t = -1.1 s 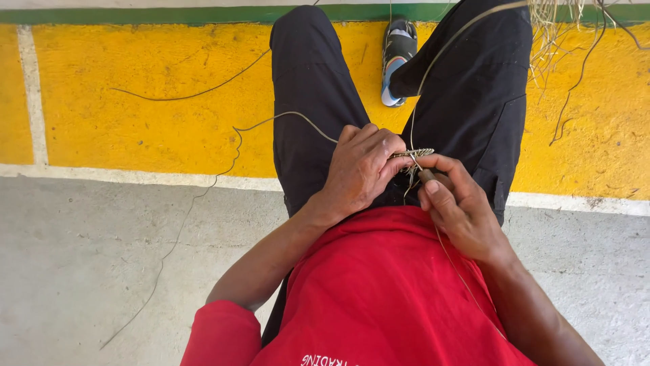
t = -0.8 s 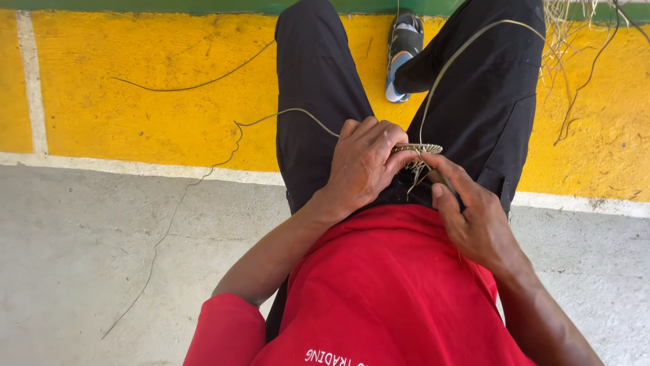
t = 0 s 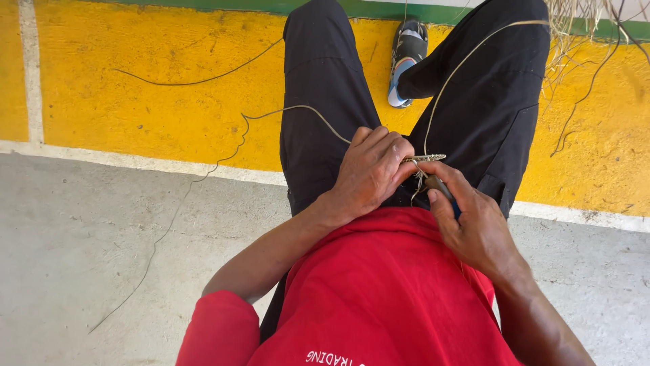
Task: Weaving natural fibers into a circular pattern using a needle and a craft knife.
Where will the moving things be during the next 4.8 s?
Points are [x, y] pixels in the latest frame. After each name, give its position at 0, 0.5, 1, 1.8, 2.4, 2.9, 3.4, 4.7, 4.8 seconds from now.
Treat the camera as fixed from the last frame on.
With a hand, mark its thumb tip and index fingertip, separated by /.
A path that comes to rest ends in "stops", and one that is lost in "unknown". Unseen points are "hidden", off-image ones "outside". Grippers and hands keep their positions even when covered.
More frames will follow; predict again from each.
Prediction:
round woven fiber piece with trailing strands: [418, 161] [404, 150] [423, 158] [424, 154] [418, 154] [423, 148] stops
blue-handled needle awl: [436, 185] [448, 168] [445, 180] [442, 183] [450, 172] [444, 170] [446, 172] [440, 174] [438, 169]
left hand: [419, 164]/[411, 152] [390, 155]/[375, 149] [427, 159]/[426, 149] [425, 157]/[420, 146] [421, 161]/[419, 141] [414, 153]/[420, 136] [415, 155]/[422, 140] stops
right hand: [435, 192]/[427, 163] [449, 172]/[439, 149] [451, 185]/[442, 159] [441, 190]/[440, 157] [452, 180]/[443, 155] [444, 179]/[441, 147] [443, 182]/[441, 155] [436, 180]/[435, 153] [436, 178]/[434, 152]

